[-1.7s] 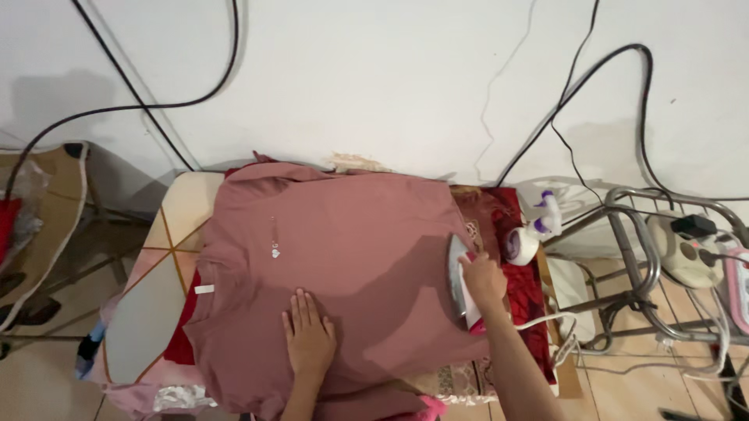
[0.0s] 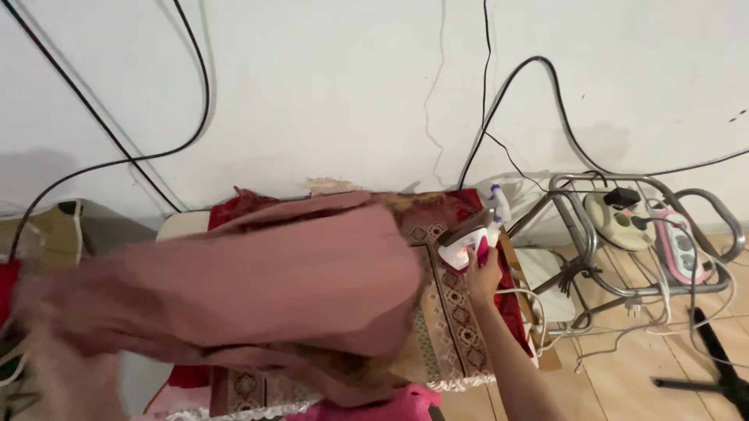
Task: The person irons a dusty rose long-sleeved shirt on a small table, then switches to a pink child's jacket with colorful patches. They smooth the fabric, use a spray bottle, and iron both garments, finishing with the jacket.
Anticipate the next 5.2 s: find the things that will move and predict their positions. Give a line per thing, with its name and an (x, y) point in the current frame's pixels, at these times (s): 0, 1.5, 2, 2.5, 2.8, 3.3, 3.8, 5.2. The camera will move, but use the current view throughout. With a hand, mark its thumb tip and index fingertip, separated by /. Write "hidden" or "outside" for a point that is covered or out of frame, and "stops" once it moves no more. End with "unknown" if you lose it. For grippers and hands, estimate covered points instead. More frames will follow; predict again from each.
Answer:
dusty rose long-sleeved shirt: (252, 287) (284, 311) (329, 254) (314, 266) (328, 302) (340, 330) (335, 335) (333, 315)
white and pink iron: (466, 243) hidden hidden (454, 251) (454, 251) (454, 251) (454, 251) (398, 278)
left hand: (91, 312)/(99, 290) outside (106, 86)/(114, 89) (125, 363)/(135, 328) (212, 414)/(217, 393) outside/(204, 417) (246, 397)/(245, 380) (354, 307)/(339, 285)
right hand: (469, 250)/(481, 249) (489, 270)/(494, 244) (516, 107)/(516, 109) (513, 302)/(508, 294) (454, 368)/(445, 357) (496, 414)/(489, 405) (475, 318)/(490, 308) (402, 283)/(422, 280)

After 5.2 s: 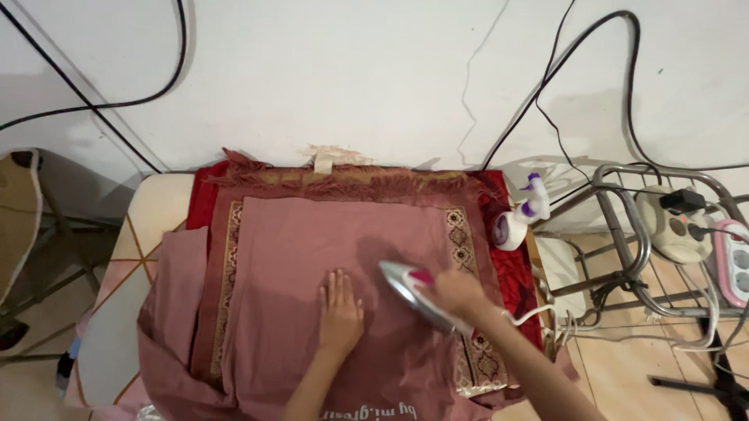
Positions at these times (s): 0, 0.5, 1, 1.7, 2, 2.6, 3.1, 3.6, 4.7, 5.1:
white and pink iron: (424, 296) (443, 244) (387, 310) (349, 273) (300, 276) (263, 281) (230, 240) (207, 260) (408, 296) (454, 277)
left hand: (360, 302)/(345, 277) (360, 308)/(342, 278) (304, 288)/(291, 262) (254, 240)/(242, 237) (243, 242)/(241, 220) (244, 243)/(245, 217) (239, 237)/(245, 218) (241, 228)/(252, 218) (343, 278)/(333, 251) (365, 250)/(361, 235)
right hand: (418, 283)/(439, 280) (439, 232)/(460, 233) (386, 321)/(401, 300) (367, 281)/(379, 265) (333, 281)/(355, 264) (314, 291)/(336, 274) (278, 241)/(303, 228) (266, 259)/(290, 245) (415, 287)/(439, 287) (444, 269)/(463, 266)

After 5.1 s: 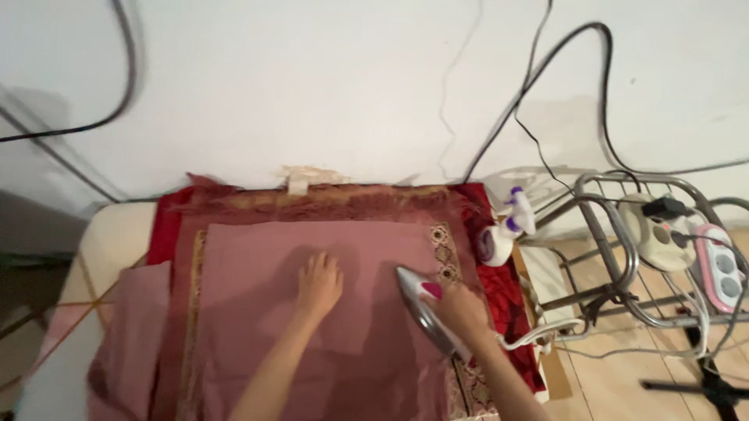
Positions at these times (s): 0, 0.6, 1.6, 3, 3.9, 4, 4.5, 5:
white and pink iron: (429, 310) (433, 307) (434, 278) (392, 318) (340, 344) (335, 340) (270, 363) (266, 343)
left hand: (341, 274)/(336, 258) (425, 229)/(430, 230) (416, 216)/(417, 215) (221, 375)/(190, 373) (199, 395)/(196, 400) (202, 394)/(198, 399) (199, 390)/(196, 390) (198, 391)/(193, 392)
right hand: (423, 291)/(442, 286) (424, 291)/(447, 286) (430, 257)/(451, 265) (381, 315)/(399, 306) (326, 345)/(345, 327) (313, 341)/(334, 325) (253, 364)/(275, 339) (239, 347)/(265, 324)

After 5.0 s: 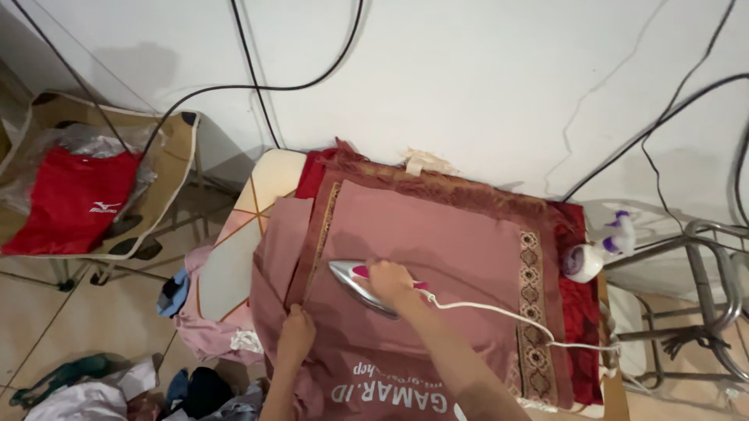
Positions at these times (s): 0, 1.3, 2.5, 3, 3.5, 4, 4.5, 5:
white and pink iron: (371, 287) (519, 320) (538, 342) (530, 348) (523, 323) (560, 246) (579, 277) (579, 272)
left hand: (305, 310)/(300, 310) (415, 292)/(404, 266) (493, 390)/(490, 370) (482, 402)/(481, 398) (490, 408)/(488, 401) (492, 412)/(489, 408) (449, 331)/(444, 333) (335, 262)/(312, 249)
right hand: (353, 283)/(371, 272) (496, 319)/(510, 313) (517, 344)/(530, 330) (510, 347)/(520, 331) (506, 315)/(524, 312) (554, 243)/(570, 250) (574, 282)/(586, 286) (502, 305)/(529, 302)

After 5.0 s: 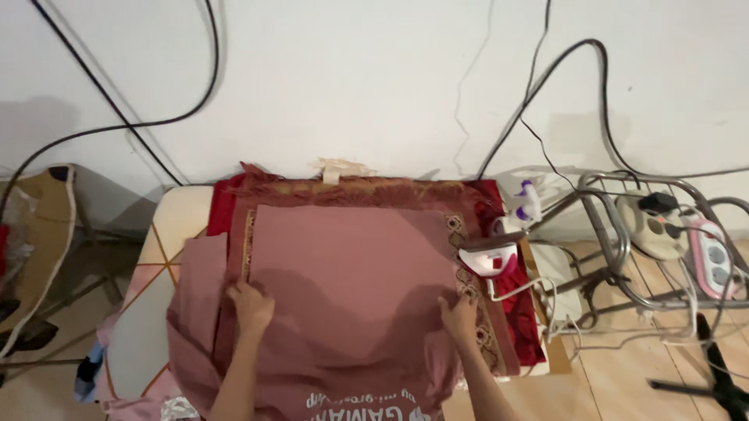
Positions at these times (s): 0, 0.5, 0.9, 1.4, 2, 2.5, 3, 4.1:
dusty rose long-sleeved shirt: (351, 316) (347, 295) (344, 212) (348, 241) (358, 252) (364, 252) (355, 252) (343, 262)
white and pink iron: (489, 254) (489, 254) (489, 254) (489, 254) (489, 254) (489, 254) (489, 254) (415, 245)
left hand: (268, 288)/(241, 280) (259, 213)/(252, 213) (272, 183)/(254, 158) (279, 291)/(279, 292) (296, 314)/(299, 312) (392, 328)/(396, 313) (392, 359)/(395, 345) (271, 306)/(257, 304)
right hand: (440, 296)/(464, 287) (445, 232)/(446, 227) (419, 198)/(436, 171) (436, 374)/(439, 355) (506, 350)/(509, 341) (432, 340)/(436, 329) (451, 333)/(455, 332) (410, 232)/(423, 222)

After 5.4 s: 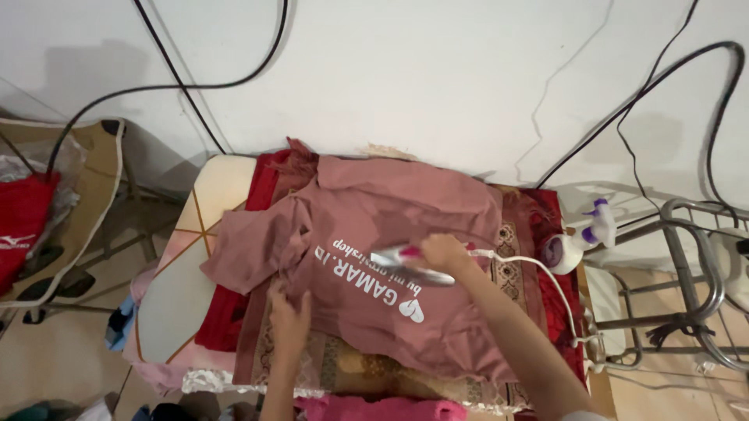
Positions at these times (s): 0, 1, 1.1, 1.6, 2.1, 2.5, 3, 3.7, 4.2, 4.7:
dusty rose long-sleeved shirt: (386, 260) (373, 255) (368, 254) stops
white and pink iron: (412, 264) (364, 235) (358, 234) (336, 219) (329, 220) (352, 267) (388, 293) (390, 331) (377, 314) (341, 310)
left hand: (307, 293)/(285, 279) (260, 259)/(266, 254) (261, 252)/(272, 249) (233, 244)/(222, 229) (240, 251)/(239, 236) (293, 296)/(279, 281) (308, 314)/(307, 299) (339, 339)/(337, 326) (290, 303)/(279, 279) (286, 306)/(276, 281)
right hand: (405, 256)/(426, 248) (357, 229)/(375, 218) (349, 231)/(368, 220) (324, 213)/(343, 203) (321, 219)/(334, 202) (346, 260)/(366, 247) (378, 280)/(408, 283) (381, 330)/(390, 303) (364, 300)/(378, 286) (328, 299)/(346, 284)

